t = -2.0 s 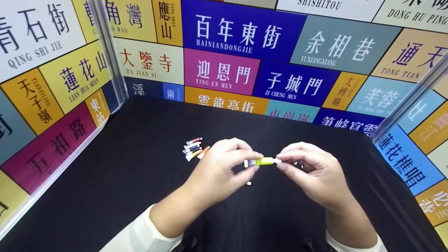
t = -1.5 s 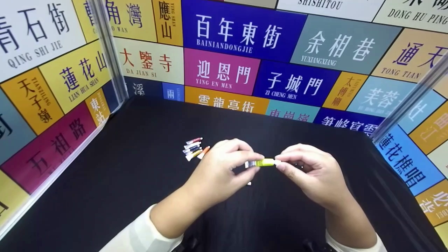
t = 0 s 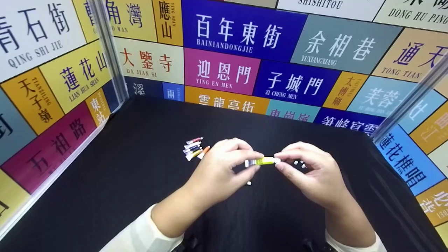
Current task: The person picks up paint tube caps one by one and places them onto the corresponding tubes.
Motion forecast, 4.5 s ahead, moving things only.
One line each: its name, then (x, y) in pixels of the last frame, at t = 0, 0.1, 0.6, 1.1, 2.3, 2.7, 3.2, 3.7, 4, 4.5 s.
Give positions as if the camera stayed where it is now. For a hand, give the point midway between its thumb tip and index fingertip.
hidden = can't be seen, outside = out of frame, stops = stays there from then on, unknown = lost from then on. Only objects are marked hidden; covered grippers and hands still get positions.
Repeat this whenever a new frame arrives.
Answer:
lemon yellow paint tube: (260, 162) (261, 162) (262, 162) (260, 161) (261, 163) (262, 158) (259, 156) (256, 156) (252, 161) (246, 167)
small white cap: (277, 160) (277, 160) (278, 161) (277, 160) (276, 162) (277, 157) (273, 155) (269, 156) (263, 162) (255, 168)
left hand: (265, 159) (266, 159) (266, 159) (266, 159) (267, 162) (264, 155) (258, 153) (253, 153) (250, 157) (244, 163)
right hand: (281, 159) (281, 159) (283, 157) (281, 161) (279, 160) (280, 156) (277, 154) (274, 153) (282, 147) (295, 140)

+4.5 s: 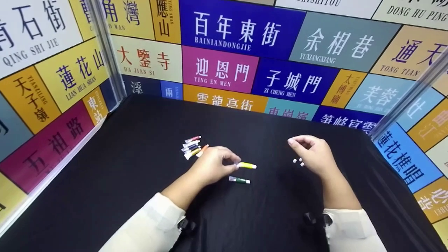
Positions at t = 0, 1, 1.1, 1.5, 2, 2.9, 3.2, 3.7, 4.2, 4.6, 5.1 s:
lemon yellow paint tube: (244, 165) (235, 173) stops
small white cap: (254, 167) (243, 175) (244, 176) stops
small white cap: hidden (310, 165) (310, 165) (310, 165) (310, 166) (309, 163) (309, 160) (309, 159) (310, 159) (310, 158) (311, 153)
left hand: (243, 161) (234, 168) (234, 169) (235, 171) (236, 171) (225, 155) (217, 150) (209, 147) (200, 152) stops
right hand: (294, 139) (315, 151) (314, 153) (314, 154) (313, 160) (312, 159) (312, 156) (313, 155) (314, 155) (314, 154) (314, 150)

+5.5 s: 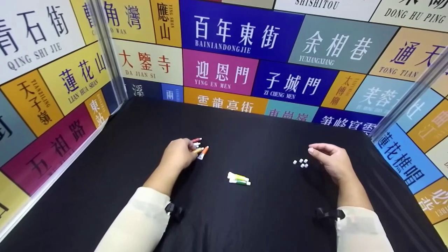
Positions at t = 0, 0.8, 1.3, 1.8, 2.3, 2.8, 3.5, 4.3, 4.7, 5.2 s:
ochre yellow paint tube: (197, 150) (203, 146) (208, 143) (215, 141) (225, 142) (234, 144) (243, 150) (253, 158) (255, 160) (257, 161)
small white cap: (310, 149) (308, 143) (304, 142) (300, 145) (297, 149) (297, 153) (292, 154) (282, 155) (278, 158) (274, 161)
left hand: (201, 150) (209, 145) (213, 141) (221, 139) (231, 139) (238, 142) (249, 149) (259, 156) (261, 157) (262, 159)
right hand: (313, 145) (312, 139) (307, 139) (304, 144) (302, 149) (301, 154) (296, 153) (287, 155) (284, 158) (280, 160)

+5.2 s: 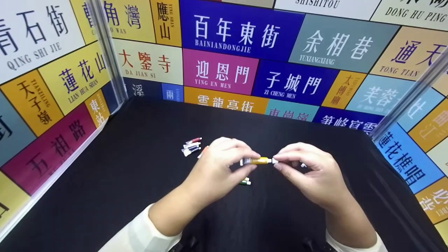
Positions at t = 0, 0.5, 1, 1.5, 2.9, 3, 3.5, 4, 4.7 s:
left hand: (263, 158) (264, 161) (265, 163) (265, 163) (264, 162) (263, 161) (264, 162) (263, 161) (254, 153)
right hand: (280, 160) (277, 161) (278, 164) (280, 158) (276, 163) (276, 164) (275, 160) (274, 160) (271, 153)

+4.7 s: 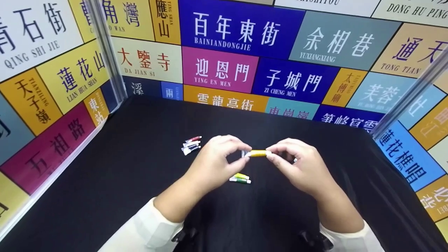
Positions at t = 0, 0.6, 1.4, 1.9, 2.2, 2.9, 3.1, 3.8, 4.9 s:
ochre yellow paint tube: (255, 153) (250, 154) (244, 162) (241, 169) stops
small white cap: (269, 153) (262, 154) (253, 164) (249, 171) stops
left hand: (254, 151) (249, 151) (244, 159) (240, 165) (240, 166) (238, 164) (233, 160) (210, 144) (214, 149)
right hand: (271, 152) (266, 154) (283, 143) (306, 143) (312, 150) (310, 160) (309, 161) (310, 159) (312, 152)

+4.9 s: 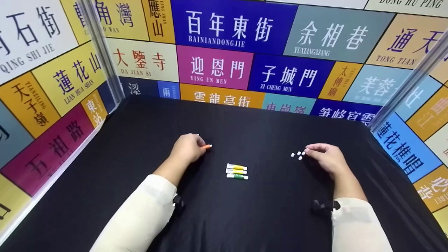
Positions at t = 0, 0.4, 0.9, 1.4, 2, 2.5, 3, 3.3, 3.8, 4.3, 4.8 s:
orange paint tube: (205, 147) (205, 145) (209, 144) (214, 142) (223, 139) (229, 139) (236, 142) (239, 146) (244, 152) (249, 159) (251, 161)
small white cap: (307, 150) (307, 144) (307, 138) (302, 134) (301, 132) (300, 132) (299, 137) (297, 141) (294, 150) (285, 156) (276, 159)
left hand: (211, 146) (211, 144) (215, 142) (219, 140) (229, 137) (235, 137) (241, 141) (246, 145) (251, 150) (256, 156) (260, 160)
right hand: (309, 146) (310, 140) (311, 134) (306, 130) (305, 127) (305, 129) (304, 135) (302, 140) (299, 148) (291, 154) (281, 159)

